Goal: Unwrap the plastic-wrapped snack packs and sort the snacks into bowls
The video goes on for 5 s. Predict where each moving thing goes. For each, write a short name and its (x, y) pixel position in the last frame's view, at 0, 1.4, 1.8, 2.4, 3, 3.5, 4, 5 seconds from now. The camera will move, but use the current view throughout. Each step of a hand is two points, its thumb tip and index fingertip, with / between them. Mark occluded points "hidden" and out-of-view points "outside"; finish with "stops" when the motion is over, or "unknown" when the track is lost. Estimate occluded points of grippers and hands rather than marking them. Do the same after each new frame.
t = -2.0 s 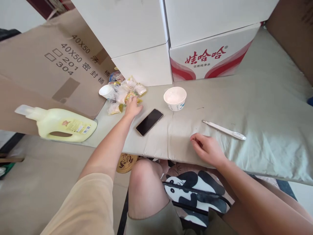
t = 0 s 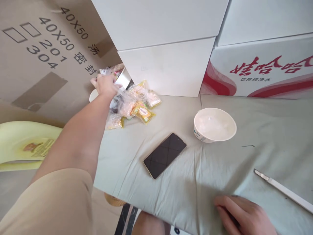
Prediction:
white square bowl: (122, 78) (129, 100) (134, 97) (142, 55) outside (306, 144) stops
left hand: (122, 85)/(115, 84) (121, 77)/(113, 83) (118, 81)/(128, 81) (84, 4)/(124, 22) outside outside outside outside

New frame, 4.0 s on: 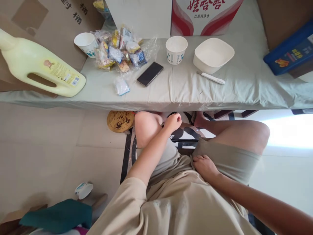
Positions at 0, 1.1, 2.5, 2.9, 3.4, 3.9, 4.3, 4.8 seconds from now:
dark blue and red snack packs: (138, 58) (138, 58) (138, 58) (142, 53) (143, 42) (185, 70) (187, 74) (192, 72)
clear plastic wrap sheet: (144, 54) (144, 54) (144, 54) (146, 47) (149, 25) (189, 71) (188, 72) (192, 70)
left hand: (181, 120)/(182, 121) (180, 123)/(181, 124) (136, 62)/(133, 62) (142, 56)/(137, 56) (137, 43)/(141, 48) (186, 68)/(181, 66) (189, 73)/(187, 71) (190, 72)/(185, 68)
right hand: (197, 165)/(196, 167) (181, 153)/(182, 148) (170, 89)/(166, 89) (168, 90)/(164, 91) (168, 87)/(164, 88) (189, 80)/(190, 73) (186, 75)/(188, 74) (189, 74)/(194, 71)

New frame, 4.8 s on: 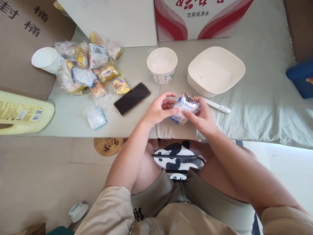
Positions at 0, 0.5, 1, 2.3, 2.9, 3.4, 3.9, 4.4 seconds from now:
white utility knife: (214, 105) (214, 105) (200, 103) stops
dark blue and red snack packs: (185, 108) (182, 102) hidden (178, 110) (178, 109) (180, 113) (186, 116) (224, 94)
clear plastic wrap sheet: (185, 108) (182, 103) hidden (176, 109) (178, 110) (175, 123) (177, 127) (179, 120)
left hand: (181, 112)/(177, 98) (180, 104)/(172, 93) unknown
right hand: (181, 111)/(188, 103) (186, 107)/(190, 102) (204, 108)/(200, 103) (185, 117)/(182, 103) (195, 111)/(193, 99) (187, 130)/(186, 129) (185, 120)/(180, 107) (209, 100)/(218, 85)

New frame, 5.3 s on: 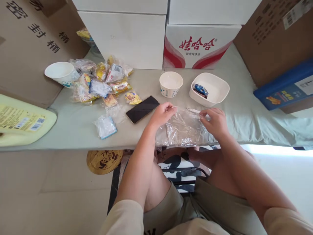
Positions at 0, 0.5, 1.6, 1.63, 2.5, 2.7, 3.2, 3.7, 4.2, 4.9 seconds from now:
clear plastic wrap sheet: (182, 127) (190, 121) (188, 121) (188, 121) (190, 125) (199, 144) (198, 130) (191, 123) (192, 126) (193, 124)
left hand: (178, 108)/(174, 111) (179, 107)/(172, 104) (172, 104)/(170, 101) (172, 105)/(170, 100) (171, 100)/(166, 107) (184, 110)/(177, 115) (178, 95)/(182, 100) (178, 99)/(178, 100) (184, 103)/(179, 107) (193, 113)/(189, 111)
right hand: (201, 116)/(200, 115) (223, 106)/(222, 102) (223, 109)/(221, 103) (221, 111)/(220, 104) (224, 110)/(217, 112) (224, 112)/(217, 110) (204, 122)/(205, 125) (199, 120)/(200, 123) (199, 122)/(197, 125) (208, 117)/(201, 110)

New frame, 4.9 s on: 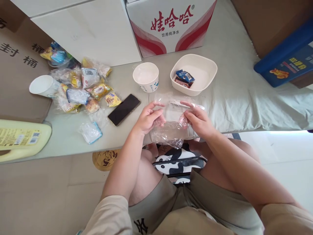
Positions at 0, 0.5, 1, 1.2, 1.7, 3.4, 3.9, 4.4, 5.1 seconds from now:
clear plastic wrap sheet: (172, 121) (171, 127) (173, 114) (170, 114) (173, 111) hidden (146, 78) stops
light blue plastic-wrapped snack pack: (90, 132) (90, 132) (90, 132) (90, 132) (90, 132) (90, 132) (90, 132) (95, 136) (175, 115)
left hand: (164, 112)/(164, 108) (161, 111)/(163, 116) (169, 112)/(169, 111) (165, 110)/(164, 108) (158, 111)/(153, 105) unknown
right hand: (183, 113)/(177, 105) (184, 110)/(181, 113) (178, 112)/(179, 113) (180, 111)/(178, 107) (181, 111)/(186, 99) (171, 116)/(165, 116) (171, 122)/(168, 124) (172, 129)/(169, 130) (182, 108)/(178, 108)

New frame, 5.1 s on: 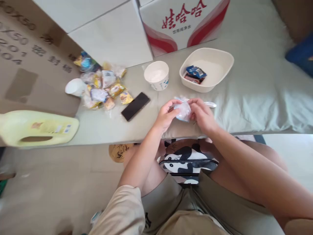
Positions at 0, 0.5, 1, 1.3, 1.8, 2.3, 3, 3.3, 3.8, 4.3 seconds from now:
white utility knife: (208, 104) (208, 104) (193, 101) (191, 101) (188, 102) (193, 106) (197, 105) (199, 104) (202, 102) (202, 102)
light blue plastic-wrapped snack pack: (182, 110) (178, 107) (159, 103) (163, 108) (155, 97) (169, 111) (176, 107) (177, 108) (176, 108) (177, 110)
left hand: (184, 108)/(180, 103) (175, 104)/(173, 97) (158, 104)/(155, 99) (163, 112)/(159, 103) (156, 99)/(149, 94) (163, 106)/(161, 100) (147, 106)/(143, 99) (163, 109)/(159, 98) (149, 111)/(145, 102) (168, 117)/(167, 110)
right hand: (191, 103)/(187, 103) (184, 106)/(187, 101) (198, 107)/(196, 103) (198, 105)/(193, 102) (196, 106)/(188, 104) (196, 107)/(191, 105) (203, 109)/(199, 104) (200, 109)/(194, 104) (205, 111)/(194, 106) (193, 115)/(189, 110)

